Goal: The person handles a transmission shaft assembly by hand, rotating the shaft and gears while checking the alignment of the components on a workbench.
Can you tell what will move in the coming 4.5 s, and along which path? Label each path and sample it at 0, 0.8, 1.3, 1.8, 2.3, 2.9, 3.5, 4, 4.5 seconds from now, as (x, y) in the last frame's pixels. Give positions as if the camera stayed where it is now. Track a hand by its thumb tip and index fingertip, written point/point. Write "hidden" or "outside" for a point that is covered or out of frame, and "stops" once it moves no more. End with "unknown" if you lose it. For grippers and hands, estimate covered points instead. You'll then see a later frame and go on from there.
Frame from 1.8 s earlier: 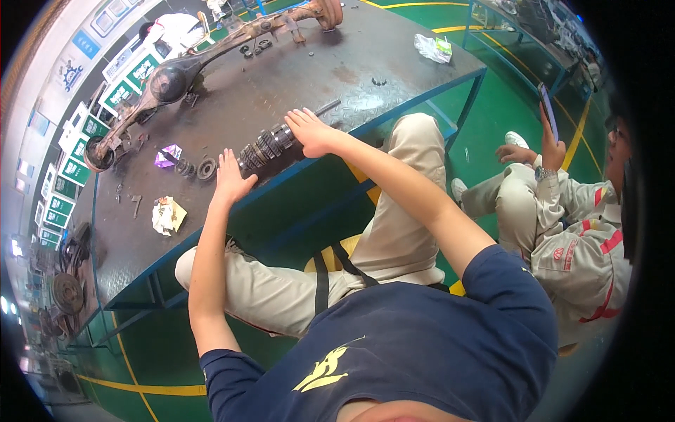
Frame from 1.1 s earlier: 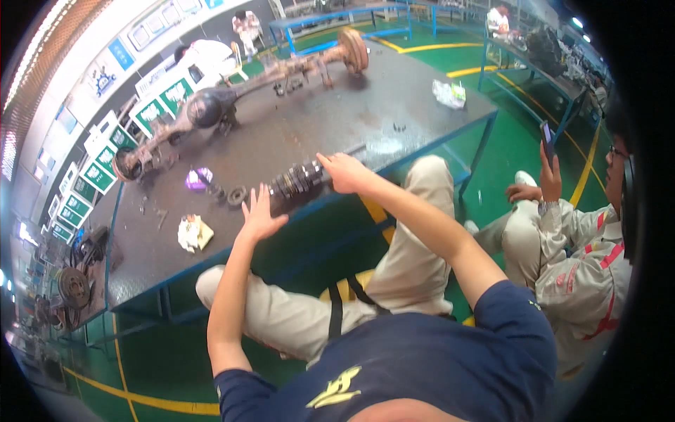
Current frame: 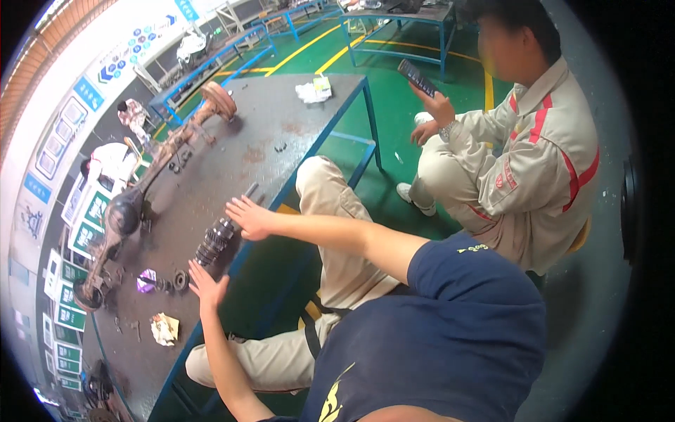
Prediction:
left hand: (227, 278)/(192, 260) (210, 262)/(183, 248) (207, 268)/(185, 256) (213, 280)/(181, 264) (210, 271)/(183, 259) (203, 273)/(177, 257) (212, 279)/(184, 265) (207, 268)/(185, 259) (222, 279)/(195, 266)
right hand: (243, 233)/(228, 209) (219, 221)/(223, 207) (211, 224)/(224, 216) (219, 237)/(221, 217) (216, 233)/(217, 215) (204, 230)/(213, 204) (222, 244)/(222, 214) (208, 230)/(216, 216) (228, 238)/(226, 216)

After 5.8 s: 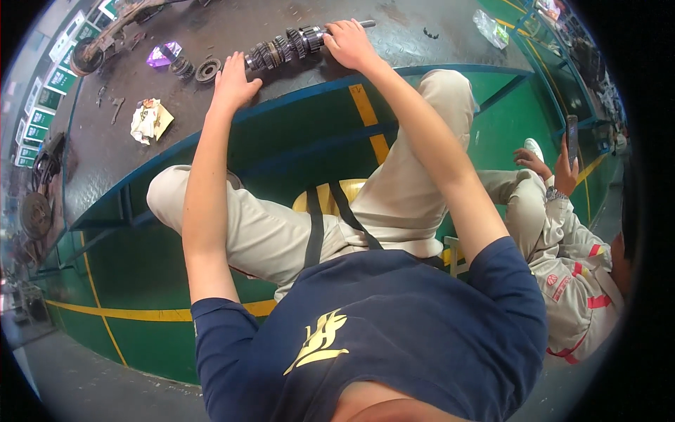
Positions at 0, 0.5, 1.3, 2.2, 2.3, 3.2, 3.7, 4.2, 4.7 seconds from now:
left hand: (256, 80)/(239, 51) (254, 68)/(247, 48) (260, 79)/(255, 59) (275, 93)/(249, 58) (270, 80)/(237, 48) (271, 65)/(248, 48) (276, 56)/(248, 47) (269, 87)/(242, 57) (251, 78)/(247, 64)
right hand: (325, 35)/(328, 23) (333, 53)/(328, 40) (332, 53)/(328, 43) (336, 67)/(335, 39) (332, 59)/(330, 33) (327, 61)/(333, 34) (313, 38)/(322, 31) (327, 53)/(323, 24) (323, 49)/(318, 37)

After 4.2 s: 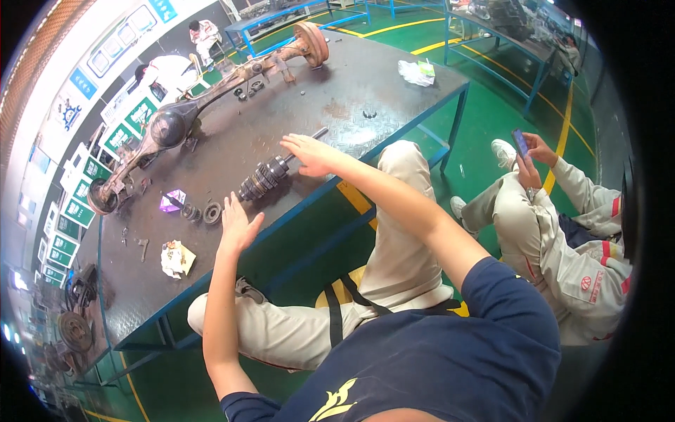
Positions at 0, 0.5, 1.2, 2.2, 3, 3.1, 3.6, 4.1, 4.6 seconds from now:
transmission shaft with gears: (266, 177) (268, 174) (268, 179) (266, 179) (269, 182) (274, 182) (277, 174) (282, 172) (271, 177)
left hand: (260, 216)/(230, 194) (245, 208)/(237, 196) (245, 205)/(237, 188) (240, 219)/(230, 192) (267, 225)/(237, 197) (272, 230)/(242, 199) (262, 209)/(242, 188) (261, 210)/(232, 189) (247, 204)/(233, 183)
right hand: (297, 168)/(284, 142) (294, 162)/(286, 153) (292, 170)/(293, 168) (299, 173)/(292, 163) (312, 174)/(293, 151) (318, 177)/(300, 154) (317, 160)/(301, 144) (329, 156)/(309, 135) (310, 170)/(297, 157)

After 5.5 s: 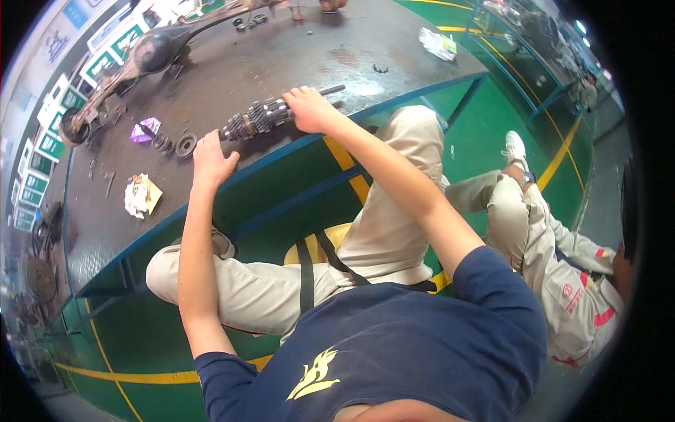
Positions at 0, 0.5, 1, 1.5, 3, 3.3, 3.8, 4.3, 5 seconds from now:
transmission shaft with gears: (259, 118) (253, 123) (257, 130) (259, 120) (250, 120) stops
left hand: (233, 152)/(216, 129) (225, 160)/(211, 135) (248, 178)/(217, 145) (247, 158)/(217, 133) (235, 144)/(208, 127) (238, 141)/(204, 124) (235, 152)/(210, 130) (218, 139)/(204, 120) (225, 149)/(209, 122)
right hand: (297, 115)/(288, 101) (285, 125)/(279, 100) (294, 132)/(286, 113) (299, 120)/(287, 102) (277, 119)/(275, 103) (283, 127)/(278, 96) (282, 126)/(278, 100) (277, 121)/(275, 102) (280, 129)/(273, 94)

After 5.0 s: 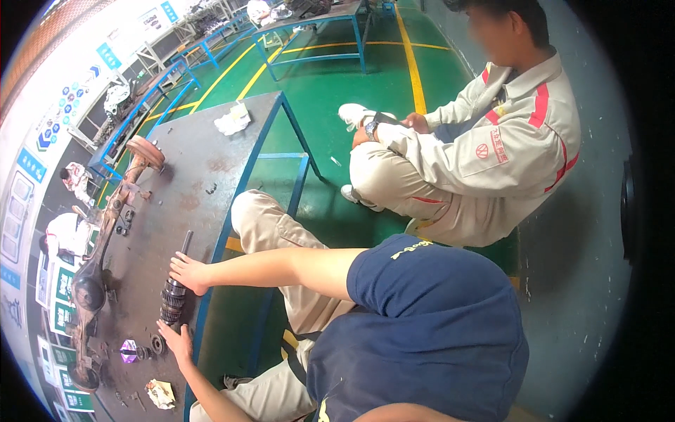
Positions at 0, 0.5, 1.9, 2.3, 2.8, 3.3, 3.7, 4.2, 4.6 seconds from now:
left hand: (182, 327)/(157, 318) (179, 325)/(164, 322) (182, 313)/(165, 315) (186, 316)/(160, 313) (196, 321)/(162, 318) (191, 320)/(162, 319) (194, 320)/(166, 316) (195, 318)/(162, 317) (203, 325)/(168, 322)
right hand: (195, 289)/(171, 272) (196, 290)/(180, 276) (194, 268)/(184, 264) (200, 271)/(177, 258) (198, 273)/(176, 264) (196, 270)/(178, 265) (197, 272)/(186, 270) (198, 274)/(174, 265) (205, 273)/(179, 268)

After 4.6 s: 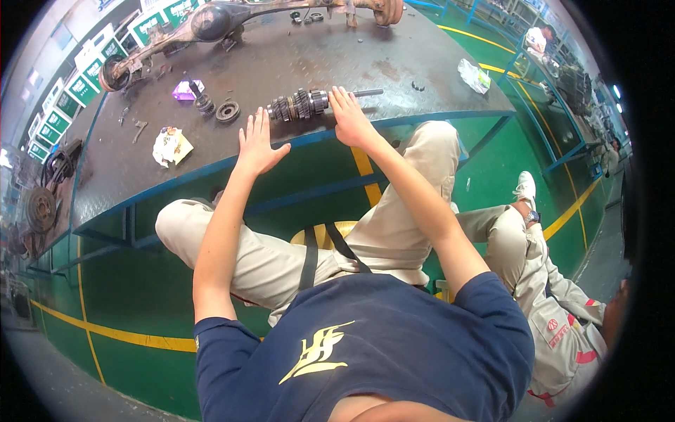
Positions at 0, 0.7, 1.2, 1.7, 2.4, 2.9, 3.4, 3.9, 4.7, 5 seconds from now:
transmission shaft with gears: (301, 104) (299, 103) (301, 105) (298, 105) (301, 106) (300, 105) (292, 95) (294, 88) (293, 100) (283, 106)
left hand: (286, 146)/(263, 109) (274, 128)/(260, 97) (277, 141)/(261, 105) (271, 131)/(255, 98) (271, 129)/(255, 96) (283, 137)/(257, 101) (272, 91)/(251, 86) (283, 99)/(255, 81) (269, 132)/(255, 100) (272, 120)/(260, 90)
right hand: (342, 121)/(331, 92) (325, 101)/(330, 87) (331, 115)/(333, 93) (326, 110)/(327, 86) (340, 110)/(331, 82) (343, 119)/(331, 87) (308, 72)/(317, 69) (316, 98)/(324, 73) (330, 107)/(323, 88) (330, 102)/(322, 91)

